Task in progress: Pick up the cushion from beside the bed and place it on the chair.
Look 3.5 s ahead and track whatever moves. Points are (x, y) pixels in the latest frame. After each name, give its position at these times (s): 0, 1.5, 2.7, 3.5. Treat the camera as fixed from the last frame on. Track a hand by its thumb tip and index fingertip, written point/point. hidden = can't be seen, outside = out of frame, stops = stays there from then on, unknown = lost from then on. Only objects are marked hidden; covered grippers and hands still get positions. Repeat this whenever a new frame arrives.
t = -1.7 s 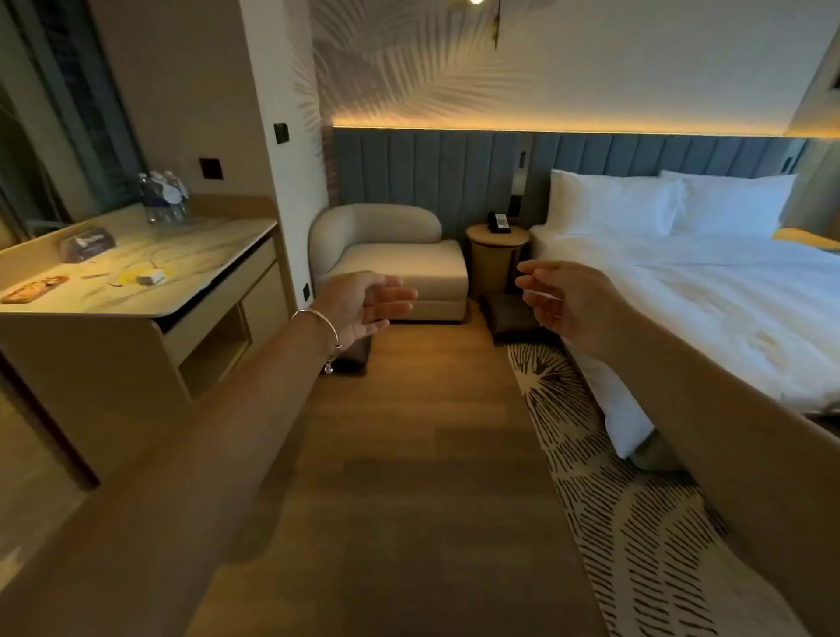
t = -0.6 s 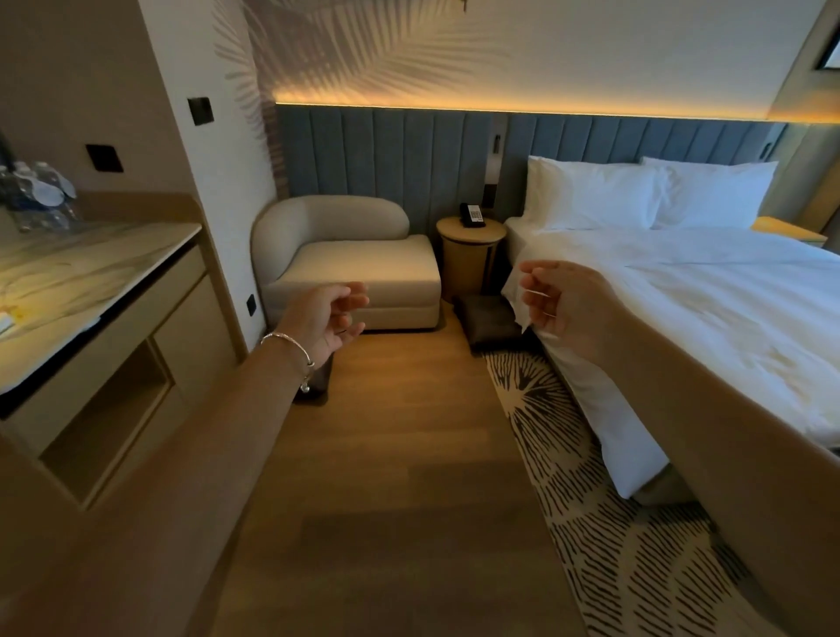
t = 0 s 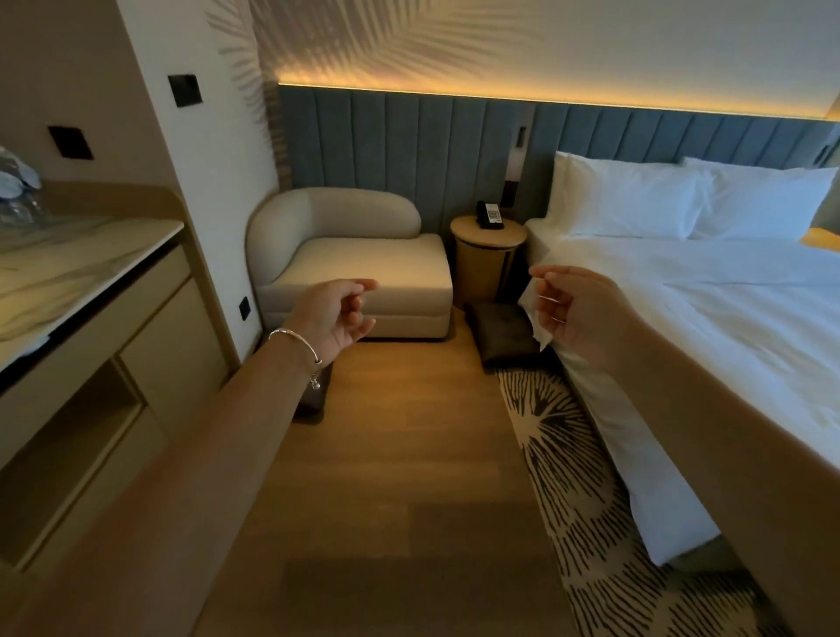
left hand: (364, 290)/(379, 288) (413, 177)/(418, 176) (501, 155)/(502, 157) (525, 165)/(526, 166)
right hand: (548, 277)/(530, 272) (493, 170)/(485, 166) (552, 158)/(545, 154) (570, 169)/(565, 165)

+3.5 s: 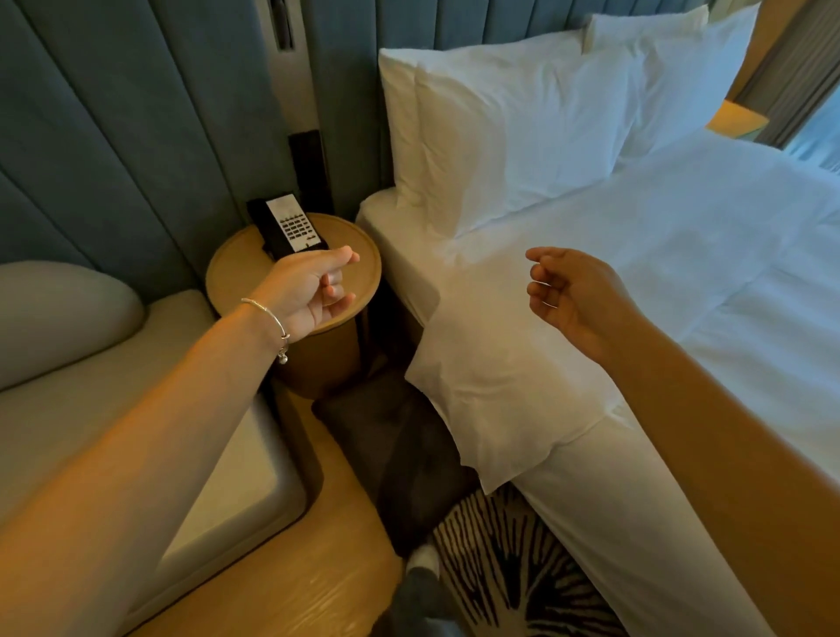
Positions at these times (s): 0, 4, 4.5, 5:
dark brown tufted cushion: (394, 450) outside outside outside
left hand: (350, 249)/(356, 256) outside outside outside
right hand: (542, 263)/(523, 253) (209, 321)/(274, 265) outside outside

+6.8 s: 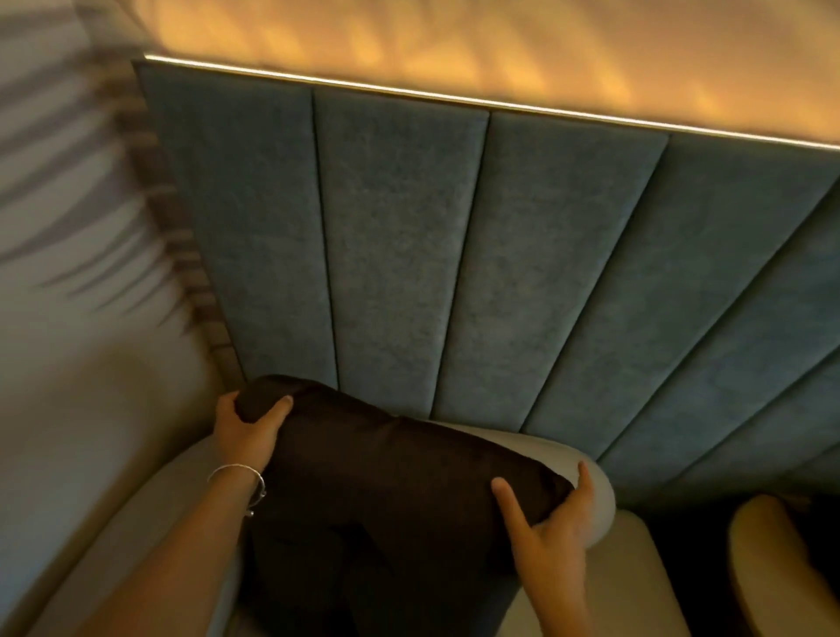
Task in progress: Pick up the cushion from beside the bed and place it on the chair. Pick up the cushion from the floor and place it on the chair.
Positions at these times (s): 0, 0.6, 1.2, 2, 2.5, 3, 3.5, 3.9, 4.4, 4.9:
dark brown tufted cushion: (387, 519) (363, 510) (369, 511) (368, 522) stops
left hand: (290, 398)/(247, 390) (254, 386)/(226, 389) (282, 370)/(248, 369) (213, 493)/(226, 496) outside unknown
right hand: (493, 486)/(574, 465) (484, 400)/(506, 416) (479, 386)/(490, 414) (523, 453)/(515, 443) outside unknown

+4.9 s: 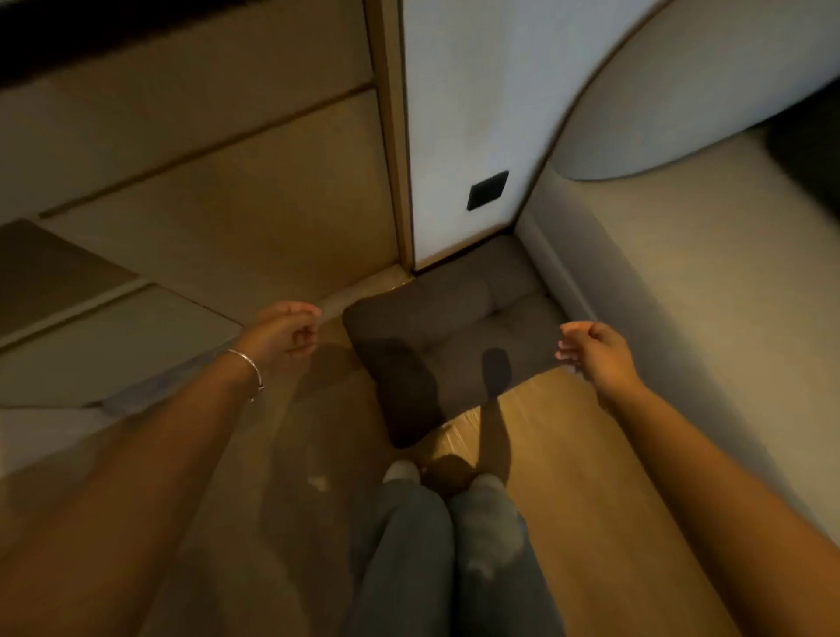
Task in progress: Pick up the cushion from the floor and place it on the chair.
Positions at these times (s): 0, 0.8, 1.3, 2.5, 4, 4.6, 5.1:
dark brown tufted cushion: (455, 335) (467, 327) (447, 364) (649, 378) outside outside outside
left hand: (314, 316)/(316, 314) (379, 334)/(366, 341) (358, 324)/(347, 336) unknown
right hand: (568, 329)/(562, 332) (536, 314)/(552, 321) (532, 349)/(519, 360) unknown

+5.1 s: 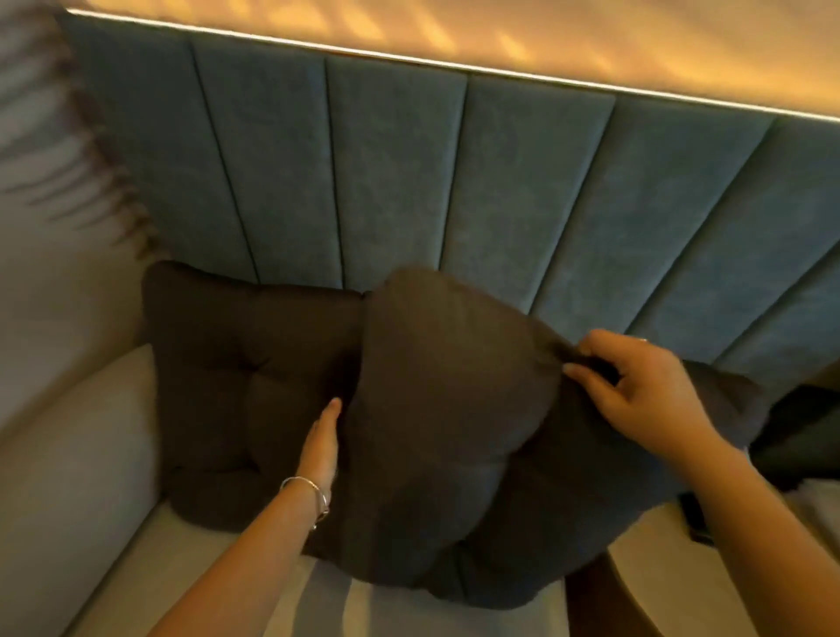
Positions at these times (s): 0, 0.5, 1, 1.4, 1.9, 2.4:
dark brown tufted cushion: (499, 453) (502, 425) (481, 385) (482, 404) (472, 414) (473, 403)
left hand: (332, 399)/(341, 410) (407, 347)/(399, 317) (391, 330)/(393, 332) (405, 289)/(409, 288) (384, 317)/(391, 311) (404, 327)/(408, 319)
right hand: (565, 371)/(578, 371) (507, 338)/(518, 349) (571, 368)/(603, 351) (572, 387)/(574, 389) (534, 404)/(546, 411) (537, 388)/(541, 391)

